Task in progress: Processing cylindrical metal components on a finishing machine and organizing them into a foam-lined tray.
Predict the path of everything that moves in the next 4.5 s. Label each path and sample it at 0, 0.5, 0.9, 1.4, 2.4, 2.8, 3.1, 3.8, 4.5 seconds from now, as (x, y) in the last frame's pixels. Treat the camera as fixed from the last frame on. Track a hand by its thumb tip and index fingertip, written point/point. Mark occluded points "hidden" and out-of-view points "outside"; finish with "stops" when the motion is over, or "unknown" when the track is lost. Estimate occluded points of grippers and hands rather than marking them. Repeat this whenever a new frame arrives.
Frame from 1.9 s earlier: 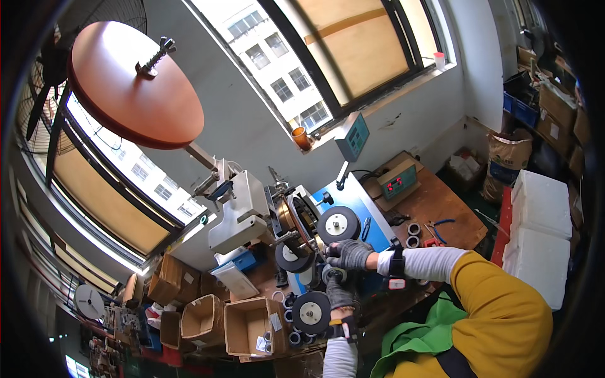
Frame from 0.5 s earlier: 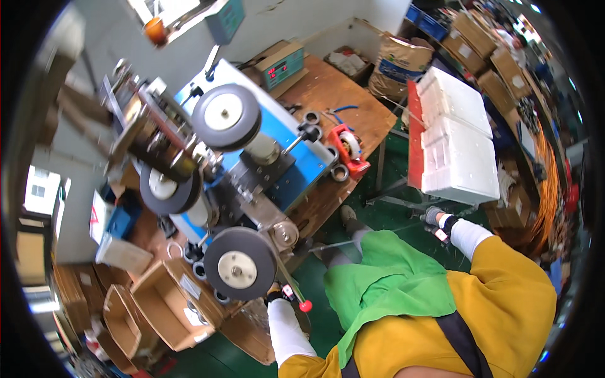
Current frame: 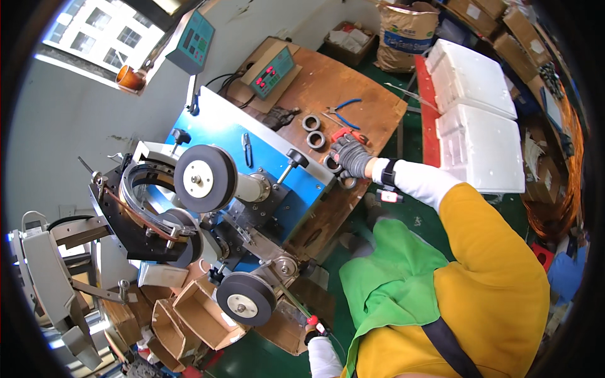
gray metal ring: (333, 163) (339, 157) (336, 145) (246, 224) (221, 209) (207, 224) (202, 230) (199, 236) (199, 236)
roller wheel with red-knobbed lever: (243, 302) (243, 302) (243, 302) (243, 302) (243, 302) (243, 302) (243, 302) (250, 229) (242, 238)
left hand: (307, 310)/(307, 309) (327, 313)/(328, 314) (308, 310)/(307, 308) (275, 314)/(272, 309) (241, 213)/(234, 206) (214, 227)/(217, 219) (279, 312)/(283, 309) (243, 282)/(240, 276) (233, 278)/(230, 275)
right hand: (343, 171)/(336, 155) (344, 166)/(336, 151) (338, 166)/(331, 138) (254, 238)/(236, 222) (223, 220)/(196, 202) (227, 213)/(201, 210) (224, 202)/(198, 212) (217, 214)/(191, 203) (240, 174)/(229, 165)

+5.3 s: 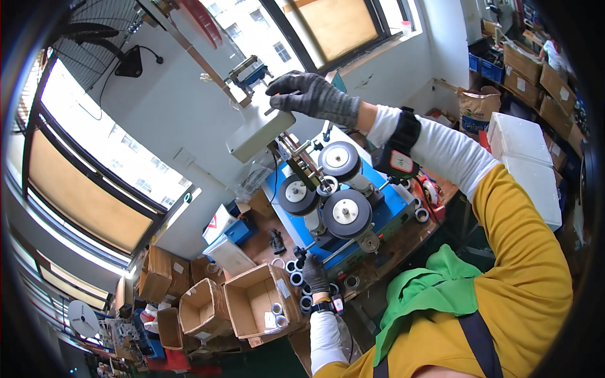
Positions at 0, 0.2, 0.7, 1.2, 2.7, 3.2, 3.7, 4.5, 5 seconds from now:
small metal snips: hidden hidden hidden hidden hidden hidden hidden (381, 322) outside
left hand: (316, 258)/(313, 255) (308, 262)/(303, 259) (328, 245)/(324, 237) (351, 228)/(350, 224) (322, 198)/(318, 195) (418, 240)/(412, 232) (405, 257)/(406, 253) (388, 317)/(388, 319) (398, 374)/(399, 374)
right hand: (277, 101)/(274, 96) (274, 100)/(273, 97) (345, 208)/(345, 205) (370, 232)/(368, 228) (320, 188)/(316, 189) (318, 177)/(315, 171) (325, 169)/(323, 166) (333, 159)/(326, 154) (338, 165)/(331, 163)

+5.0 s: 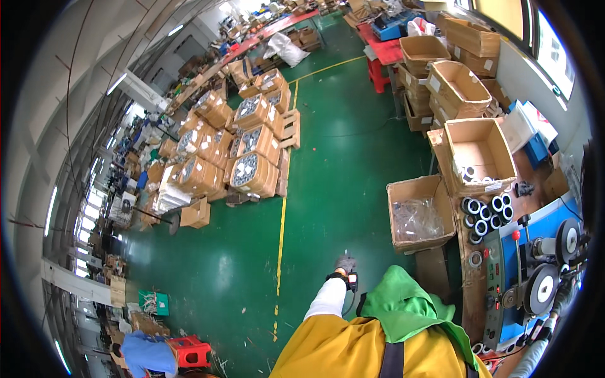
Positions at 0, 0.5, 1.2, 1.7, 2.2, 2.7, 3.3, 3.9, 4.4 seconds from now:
small metal snips: (346, 255) (335, 280) (332, 298) (355, 281) (351, 283) (352, 279) (475, 288) (455, 323) (477, 303)
left hand: (352, 263)/(351, 263) (343, 284)/(341, 283) (343, 301)/(341, 301) (361, 287)/(359, 287) (354, 289)/(354, 290) (353, 284)/(353, 283) (460, 297)/(461, 300) (460, 267)/(469, 267) (465, 265)/(465, 261)
right hand: (565, 284)/(568, 277) (565, 280)/(567, 273) (570, 270)/(570, 263) (569, 277)/(572, 270) unknown

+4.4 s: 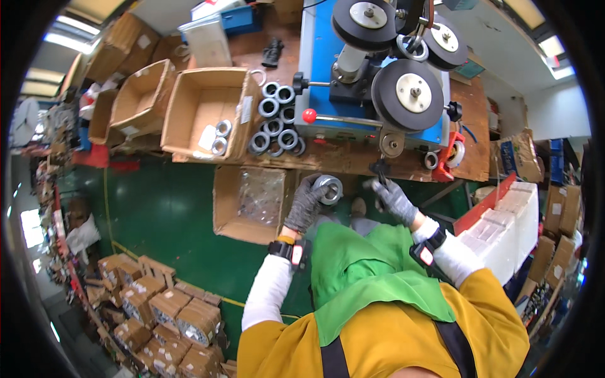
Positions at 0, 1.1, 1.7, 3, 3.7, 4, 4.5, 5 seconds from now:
tape-wrapped metal ring: (328, 189) (213, 267) (186, 259) (229, 237) (230, 243) (223, 269) (275, 224) (311, 209)
small metal snips: (382, 179) (215, 217) (180, 232) (285, 187) (261, 206) hidden hidden hidden
left hand: (327, 186)/(324, 176) (214, 262)/(208, 239) (188, 258)/(191, 249) (228, 234)/(230, 230) (234, 240)/(233, 234) (221, 264)/(219, 258) (265, 219)/(266, 215) (302, 206)/(298, 200)
right hand: (373, 186)/(367, 190) (209, 235)/(211, 236) (183, 249)/(183, 247) (280, 189)/(288, 194) (261, 206)/(268, 215) (352, 169)/(355, 170) (429, 184)/(430, 181) (440, 165)/(444, 167)

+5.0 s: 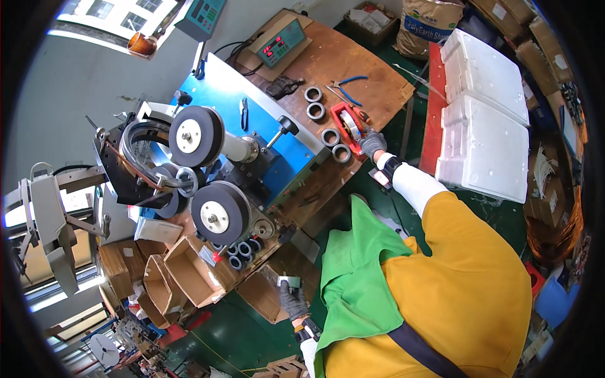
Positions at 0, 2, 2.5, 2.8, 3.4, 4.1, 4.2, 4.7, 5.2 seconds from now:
tape-wrapped metal ring: (289, 283) (288, 268) (277, 279) (280, 280) (303, 245) (313, 235) (311, 235) (309, 236) (306, 251)
left hand: (283, 285)/(283, 279) (292, 272)/(286, 265) (279, 283)/(277, 270) (279, 287)/(279, 272) (283, 269)/(285, 259) (284, 261)/(278, 260) (287, 261)/(279, 259) (279, 255)/(271, 250) (273, 261)/(262, 255)
right hand: (358, 138)/(366, 131) (336, 211)/(339, 212) (293, 274)/(290, 255) (292, 271)/(277, 252) (299, 249)/(290, 236) (314, 231)/(306, 223) (315, 231)/(308, 223) (307, 232)/(302, 226) (305, 247)/(292, 243)

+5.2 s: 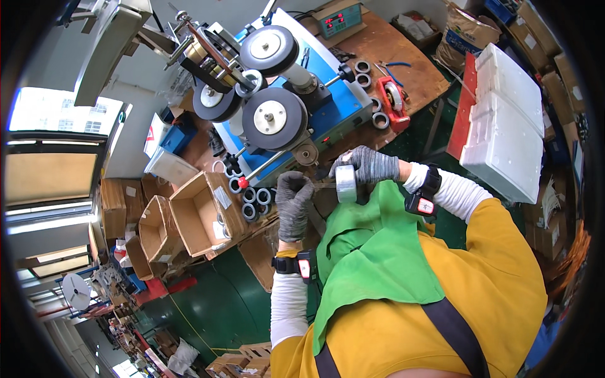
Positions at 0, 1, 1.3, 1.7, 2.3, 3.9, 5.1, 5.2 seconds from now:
tape-wrapped metal ring: (346, 184) (342, 162) (338, 173) (325, 206) (325, 213) (355, 192) (213, 206) (214, 202)
left hand: (312, 187)/(302, 177) (347, 180)/(330, 160) (344, 177)/(334, 173) (329, 210)/(322, 202) (329, 216)/(322, 210) (354, 202)/(348, 190) (218, 209)/(218, 207) (218, 205)/(217, 202)
right hand: (346, 179)/(334, 173) (346, 161)/(339, 161) (362, 173)/(355, 169) (401, 120)/(404, 113) (400, 129)/(405, 130) (363, 188)/(359, 176) (366, 207)/(365, 199) (374, 208)/(375, 199)

